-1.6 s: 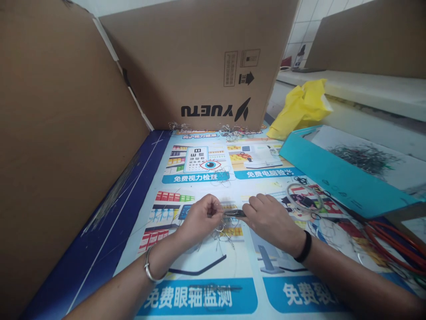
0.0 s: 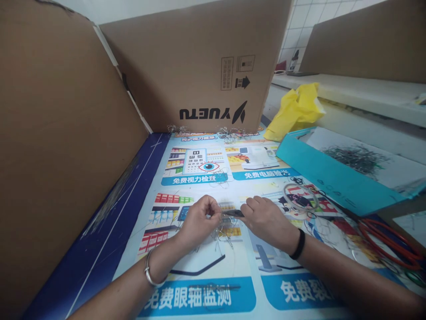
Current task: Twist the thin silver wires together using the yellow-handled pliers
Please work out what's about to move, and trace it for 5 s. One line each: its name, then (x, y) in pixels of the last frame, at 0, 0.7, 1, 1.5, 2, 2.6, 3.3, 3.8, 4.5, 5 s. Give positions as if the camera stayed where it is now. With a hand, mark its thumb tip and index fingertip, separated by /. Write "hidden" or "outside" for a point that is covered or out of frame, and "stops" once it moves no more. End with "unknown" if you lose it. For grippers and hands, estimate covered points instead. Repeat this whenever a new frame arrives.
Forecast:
needle-nose pliers: (236, 213) (248, 203) (244, 204) (243, 206) (240, 209) stops
right hand: (238, 216)/(246, 215) (244, 207)/(251, 206) (242, 208)/(249, 207) (240, 210)/(249, 211) (237, 212)/(245, 214) (236, 213)/(245, 215) (237, 213)/(245, 216) (237, 212)/(246, 216) (235, 213)/(245, 216) (239, 214)/(249, 213)

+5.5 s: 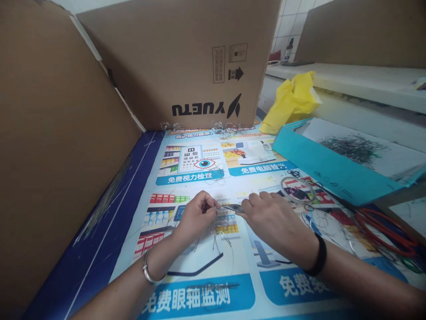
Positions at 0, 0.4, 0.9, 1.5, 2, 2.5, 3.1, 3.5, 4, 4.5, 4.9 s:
left hand: (215, 210)/(213, 209) (215, 211)/(216, 209) (216, 210)/(215, 209) (215, 210)/(215, 209) (213, 210)/(216, 208) (211, 210)/(221, 211) (215, 211)/(219, 217) (214, 211)/(220, 216) (214, 211)/(221, 213) stops
right hand: (242, 211)/(249, 213) (243, 211)/(250, 213) (236, 213)/(247, 212) (239, 215)/(249, 213) (234, 212)/(244, 213) (232, 213)/(242, 212) (232, 213)/(242, 213) (235, 211)/(245, 211) (238, 212)/(247, 210) (239, 210)/(247, 209) (236, 215)/(245, 214)

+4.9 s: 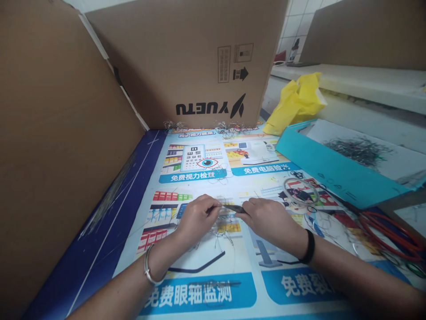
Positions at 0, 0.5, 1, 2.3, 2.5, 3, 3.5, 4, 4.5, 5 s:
left hand: (216, 208)/(222, 209) (216, 209)/(222, 213) (214, 208)/(219, 214) (214, 203)/(215, 210) (212, 202)/(214, 209) (210, 200)/(213, 209) (213, 202)/(217, 206) (211, 198)/(214, 200) (214, 201)/(216, 204) (214, 201)/(216, 204)
right hand: (239, 214)/(248, 214) (235, 213)/(245, 215) (233, 214)/(243, 215) (235, 212)/(244, 210) (235, 216)/(244, 214) (232, 211)/(242, 210) (235, 210)/(242, 208) (233, 210)/(242, 227) (231, 212)/(241, 230) (229, 211)/(240, 231)

